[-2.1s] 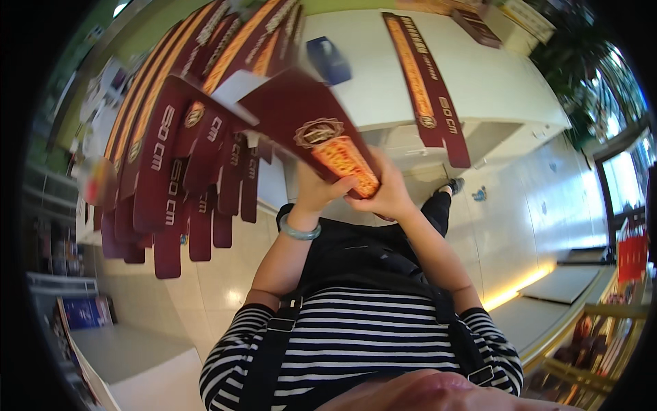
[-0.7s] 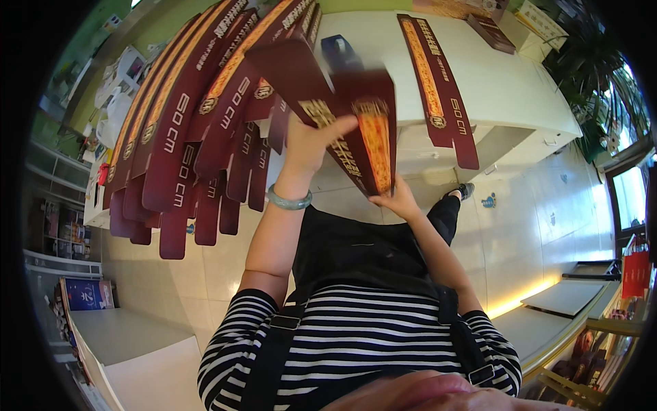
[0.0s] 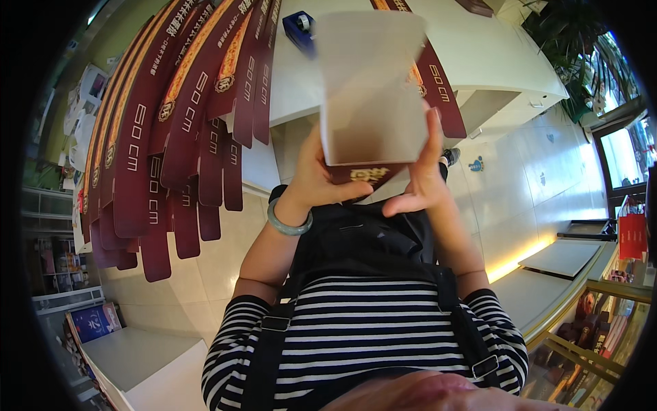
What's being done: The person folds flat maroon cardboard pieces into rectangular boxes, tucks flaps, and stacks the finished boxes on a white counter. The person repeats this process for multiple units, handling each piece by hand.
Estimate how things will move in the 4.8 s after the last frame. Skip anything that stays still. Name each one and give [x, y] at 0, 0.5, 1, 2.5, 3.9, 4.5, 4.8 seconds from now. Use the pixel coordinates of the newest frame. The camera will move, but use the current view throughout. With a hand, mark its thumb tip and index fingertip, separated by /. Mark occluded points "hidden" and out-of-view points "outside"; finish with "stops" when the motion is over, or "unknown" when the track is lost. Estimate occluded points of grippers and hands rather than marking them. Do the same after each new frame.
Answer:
long maroon cardboard box: [372, 154] [392, 159] [392, 165] [291, 158] [381, 129] [391, 136] [478, 105]
left hand: [370, 192]/[355, 118] [391, 186]/[383, 145] [391, 190]/[380, 140] [342, 194]/[313, 159] [383, 148]/[382, 120] [392, 163]/[370, 107] [427, 184]/[409, 90]
right hand: [377, 216]/[417, 108] [378, 186]/[394, 145] [430, 175]/[425, 116] [318, 28]/[327, 31] [389, 126]/[397, 111] [379, 148]/[399, 117] [453, 123]/[449, 104]

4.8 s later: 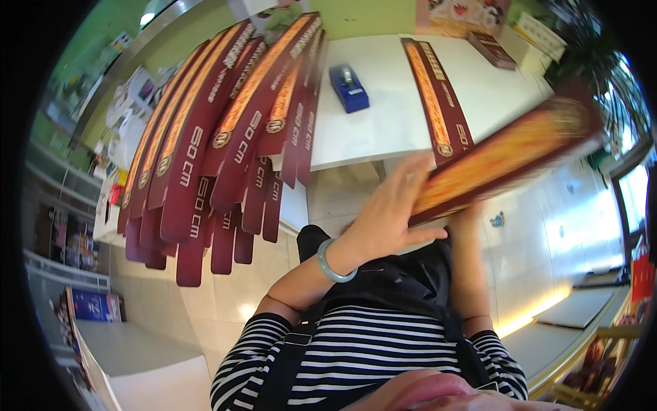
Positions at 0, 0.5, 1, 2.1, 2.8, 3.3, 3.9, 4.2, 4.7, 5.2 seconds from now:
long maroon cardboard box: [483, 170] [288, 72] [201, 105] [212, 103] stops
long maroon cardboard box: [436, 98] [436, 98] [430, 103] [333, 145] [343, 203] [347, 170] [388, 137] [365, 170] [389, 190] [420, 225]
left hand: [442, 235]/[430, 153] [275, 138]/[247, 62] [223, 103]/[229, 61] [388, 204]/[370, 119] [341, 210]/[333, 152] [238, 117]/[270, 73] [404, 189]/[398, 173] [348, 125]/[338, 98] [417, 225]/[389, 160] [414, 251]/[404, 196]
right hand: [470, 179]/[468, 161] [434, 120]/[454, 97] [408, 127]/[435, 103] [383, 216]/[403, 144] [367, 246]/[382, 187] [396, 235]/[406, 197] [395, 209]/[399, 198] [399, 241]/[403, 229] [378, 228]/[411, 189] [411, 252]/[432, 197]

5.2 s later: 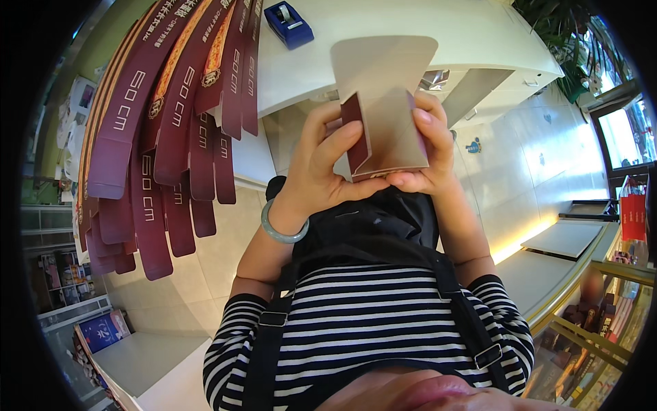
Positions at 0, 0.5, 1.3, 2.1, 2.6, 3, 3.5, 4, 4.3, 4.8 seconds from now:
long maroon cardboard box: [385, 144] [378, 131] [367, 128] [337, 175] [333, 163] [342, 117] [366, 116] [371, 124] [400, 87] [286, 50]
blue tape dispenser: [288, 26] [288, 26] [288, 26] [288, 26] [288, 26] [288, 26] [288, 26] [288, 26] [288, 26] [352, 16]
left hand: [388, 183]/[363, 116] [391, 158]/[349, 83] [376, 145]/[340, 82] [340, 202]/[320, 176] [337, 191]/[315, 163] [349, 131]/[333, 99] [376, 134]/[372, 105] [382, 133]/[359, 85] [412, 126]/[347, 26] [304, 83]/[249, 53]
right hand: [383, 184]/[399, 114] [384, 159]/[383, 104] [376, 144]/[357, 119] [297, 14]/[298, 18] [305, 39]/[308, 41] [375, 105]/[377, 64] [378, 106]/[384, 89] [375, 134]/[394, 100] [366, 144]/[383, 103] [282, 40]/[308, 6]

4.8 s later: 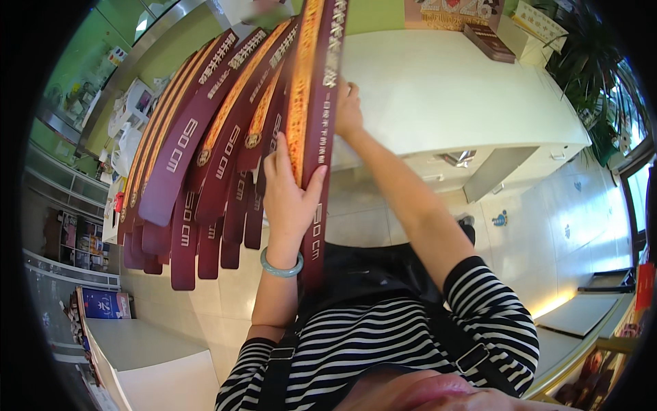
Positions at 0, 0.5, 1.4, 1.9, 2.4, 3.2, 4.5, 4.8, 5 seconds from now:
long maroon cardboard box: [313, 128] [296, 110] [296, 117] stops
blue tape dispenser: [378, 91] [431, 92] [527, 96] stops
stack of flat maroon handle sleeves: [489, 42] [489, 42] [480, 40] [459, 76] [454, 97] hidden [463, 80] stops
maroon cardboard sleeve with handle: hidden hidden hidden hidden [448, 96] [433, 116] [435, 118] [449, 143] [452, 144]
left hand: [323, 168]/[278, 134] [310, 123]/[283, 102] [409, 134]/[398, 111] [406, 113]/[388, 100] [435, 93]/[426, 92] [399, 128]/[391, 115] [415, 122]/[423, 118] [434, 154]/[440, 138] [438, 158]/[445, 142]
right hand: [317, 108]/[341, 77] [435, 117]/[452, 80] [473, 57]/[481, 50] [476, 107]/[476, 95] [483, 121]/[484, 105] [502, 89]/[501, 92] [470, 143]/[459, 126] [472, 147]/[468, 124] [471, 150]/[463, 133]

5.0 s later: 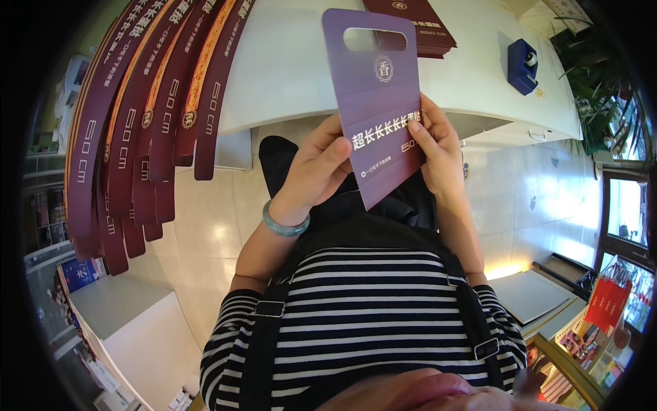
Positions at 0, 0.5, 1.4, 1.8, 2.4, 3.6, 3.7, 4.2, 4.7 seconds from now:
maroon cardboard sleeve with handle: [380, 111] [381, 109] [373, 119] [345, 113] [367, 175] [355, 169] [365, 165] [364, 137] [362, 137]
left hand: [338, 140]/[367, 109] [330, 123]/[370, 115] [346, 161]/[354, 135] [356, 158]/[342, 105] [323, 137]/[341, 139] [327, 143]/[326, 131] [317, 136]/[310, 104] [327, 147]/[317, 126] [339, 155]/[334, 134]
right hand: [410, 120]/[409, 92] [403, 124]/[404, 95] [406, 127]/[417, 92] [351, 174]/[360, 108] [399, 155]/[380, 135] [379, 144]/[377, 135] [390, 140]/[386, 135] [425, 137]/[412, 123] [393, 136]/[398, 125]

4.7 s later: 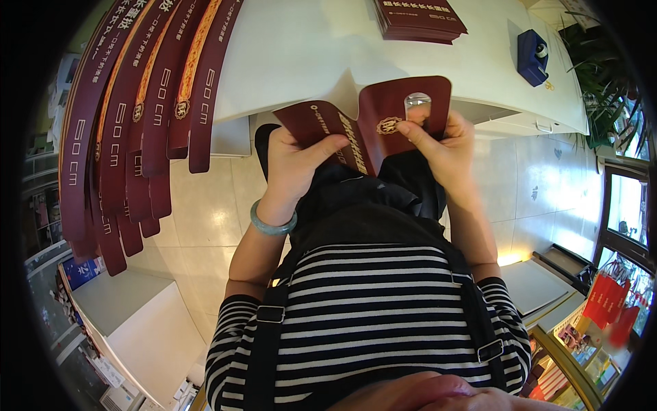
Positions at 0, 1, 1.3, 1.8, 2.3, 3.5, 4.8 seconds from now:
maroon cardboard sleeve with handle: [368, 125] [357, 117] [364, 133] [371, 150] [406, 119] [393, 135] [372, 116]
left hand: [343, 144]/[337, 122] [334, 103]/[333, 93] [358, 134]/[345, 123] [367, 148]/[359, 133] [376, 171]/[331, 106] [367, 144]/[359, 105] [329, 128]/[340, 121]
right hand: [400, 125]/[406, 114] [380, 152]/[385, 143] [400, 151]/[412, 106] [383, 151]/[392, 136] [403, 135]/[415, 125] [386, 147]/[392, 140] [413, 124]/[410, 128]

